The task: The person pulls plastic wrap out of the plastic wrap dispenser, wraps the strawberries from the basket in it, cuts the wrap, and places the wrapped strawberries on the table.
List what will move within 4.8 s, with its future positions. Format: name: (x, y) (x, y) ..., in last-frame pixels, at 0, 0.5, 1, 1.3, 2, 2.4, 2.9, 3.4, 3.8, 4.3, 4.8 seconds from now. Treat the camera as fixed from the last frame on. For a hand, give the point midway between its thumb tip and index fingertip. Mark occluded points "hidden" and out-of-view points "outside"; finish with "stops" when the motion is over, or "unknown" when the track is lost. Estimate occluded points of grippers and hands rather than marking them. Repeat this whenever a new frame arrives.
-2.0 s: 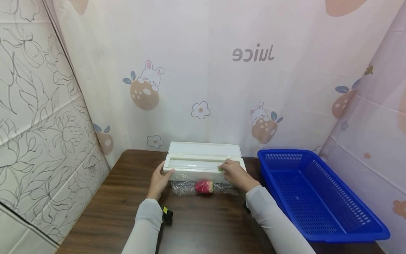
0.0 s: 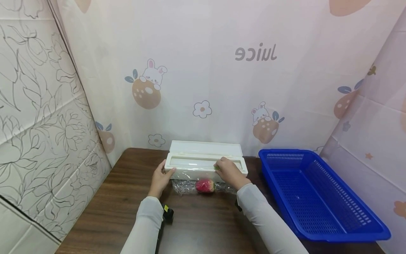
green slide cutter: (217, 167) (214, 167) (212, 167) (211, 167) (210, 167) (210, 167) (209, 168) (208, 168) stops
right hand: (221, 170) (220, 170) (218, 169) (217, 170) (213, 171) (213, 171) (213, 171) (212, 170) stops

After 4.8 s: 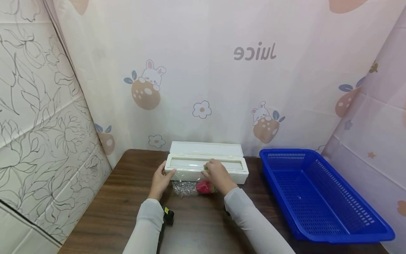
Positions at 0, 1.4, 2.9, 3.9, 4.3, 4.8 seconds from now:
green slide cutter: (206, 167) (201, 167) (195, 167) (192, 167) (189, 167) (186, 167)
right hand: (209, 171) (205, 170) (199, 170) (197, 170) (195, 168) (193, 169)

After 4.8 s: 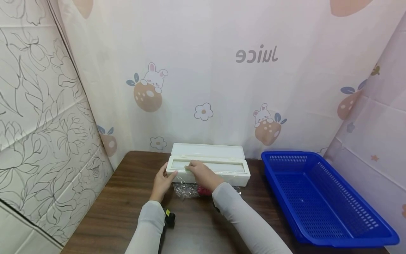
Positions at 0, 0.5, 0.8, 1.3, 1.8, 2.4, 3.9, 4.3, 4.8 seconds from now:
green slide cutter: (188, 169) (186, 170) (186, 169) (186, 169) (183, 169) (181, 169) (175, 169) stops
right hand: (195, 171) (195, 172) (191, 170) (190, 169) (188, 168) (185, 168) (179, 169) stops

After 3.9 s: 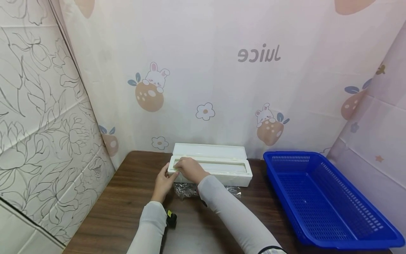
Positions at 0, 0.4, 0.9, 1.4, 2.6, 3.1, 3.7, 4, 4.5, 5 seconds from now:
clear plastic wrap sheet: (189, 190) (189, 190) (189, 190) (189, 190) (189, 190) (189, 190) (189, 190) (189, 190) (199, 189) (202, 189)
left hand: (179, 168) (179, 168) (178, 168) (178, 168) (178, 168) (176, 168) (181, 168) (194, 180) (195, 187) (205, 192)
right hand: (181, 169) (181, 168) (180, 168) (178, 168) (175, 169) (178, 170) (194, 170) (207, 174) (218, 183) (219, 188)

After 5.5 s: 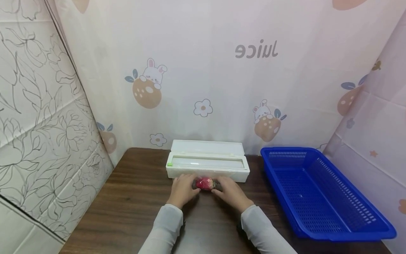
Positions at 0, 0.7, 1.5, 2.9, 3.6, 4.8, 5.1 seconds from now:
red strawberry: (205, 183) (207, 192) (208, 200) (210, 198) (210, 196) (209, 193) (208, 193)
clear plastic wrap sheet: (202, 183) (205, 190) (208, 196) (208, 197) (210, 196) (208, 193) (207, 193)
left hand: (206, 185) (208, 195) (210, 202) (213, 200) (214, 194) stops
right hand: (218, 186) (219, 193) (222, 197) (218, 198) (217, 194) (218, 190) (217, 189)

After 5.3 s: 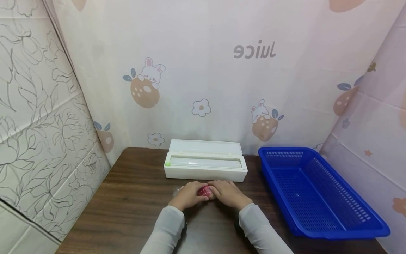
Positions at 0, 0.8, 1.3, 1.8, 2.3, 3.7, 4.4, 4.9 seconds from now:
red strawberry: (206, 192) (206, 191) (208, 193) (207, 191) (209, 186) (213, 173) stops
clear plastic wrap sheet: (205, 192) (206, 191) (207, 193) (206, 191) (209, 186) (215, 173) stops
left hand: (215, 194) (212, 193) (214, 195) (215, 192) (216, 187) (219, 173) stops
right hand: (214, 187) (215, 192) (218, 195) (218, 192) (224, 187) (222, 178) (217, 183) (216, 186)

